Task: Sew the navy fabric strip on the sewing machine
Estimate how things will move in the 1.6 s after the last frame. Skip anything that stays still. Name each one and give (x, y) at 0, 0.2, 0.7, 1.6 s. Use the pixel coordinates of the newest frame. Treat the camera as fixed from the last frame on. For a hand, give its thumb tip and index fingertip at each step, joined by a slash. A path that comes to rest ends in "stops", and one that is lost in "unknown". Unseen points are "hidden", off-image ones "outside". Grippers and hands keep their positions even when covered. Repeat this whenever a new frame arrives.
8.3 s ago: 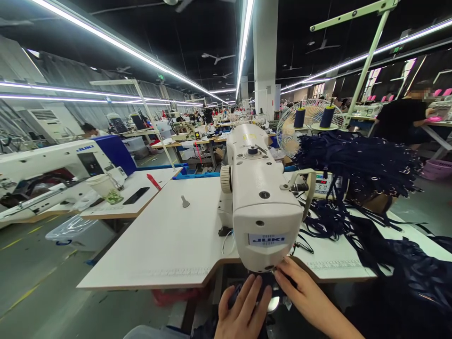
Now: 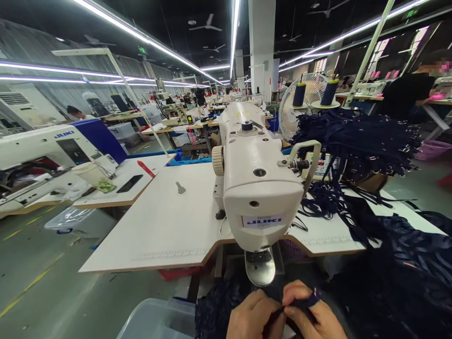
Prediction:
navy fabric garment piece: (261, 306) (261, 306) (256, 281) (256, 274)
navy strap with metal slider: (305, 300) (283, 273) (272, 255) hidden
left hand: (279, 311)/(281, 317) (264, 289)/(266, 290) (261, 289)/(271, 279) (270, 276)/(265, 258)
right hand: (284, 303)/(282, 310) (270, 275)/(265, 278) (264, 257)/(263, 249) (266, 238)/(258, 235)

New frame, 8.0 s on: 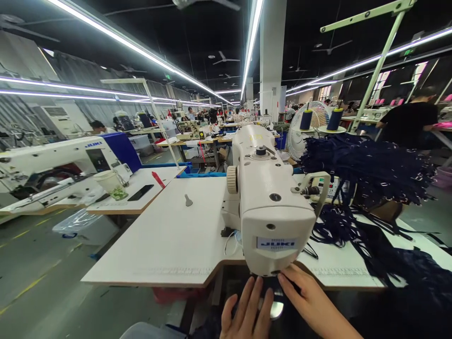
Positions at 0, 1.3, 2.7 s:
navy fabric garment piece: (268, 301) (267, 299) (248, 304)
right hand: (277, 273)/(265, 266) (276, 273)/(278, 293) (275, 276)/(270, 286)

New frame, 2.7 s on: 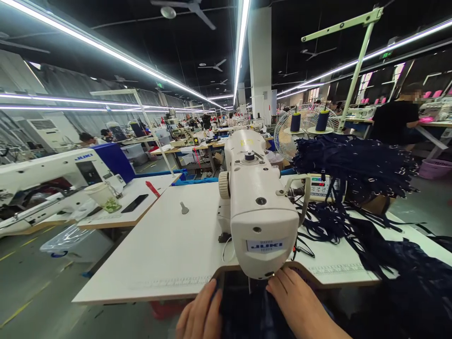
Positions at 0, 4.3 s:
navy fabric garment piece: (246, 309) (278, 312)
right hand: (272, 278)/(268, 288) (288, 290)/(276, 288)

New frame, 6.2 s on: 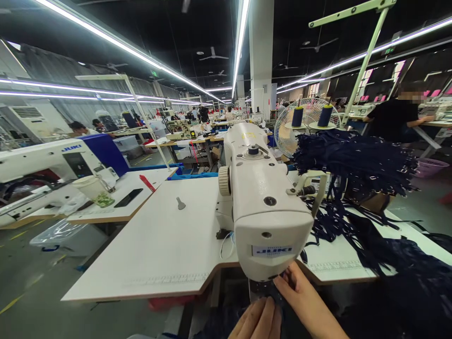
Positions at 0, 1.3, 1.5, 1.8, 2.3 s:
right hand: (272, 270)/(269, 256) (269, 259)/(256, 253) (268, 258)/(255, 253) (266, 260)/(255, 256) (263, 257)/(255, 249)

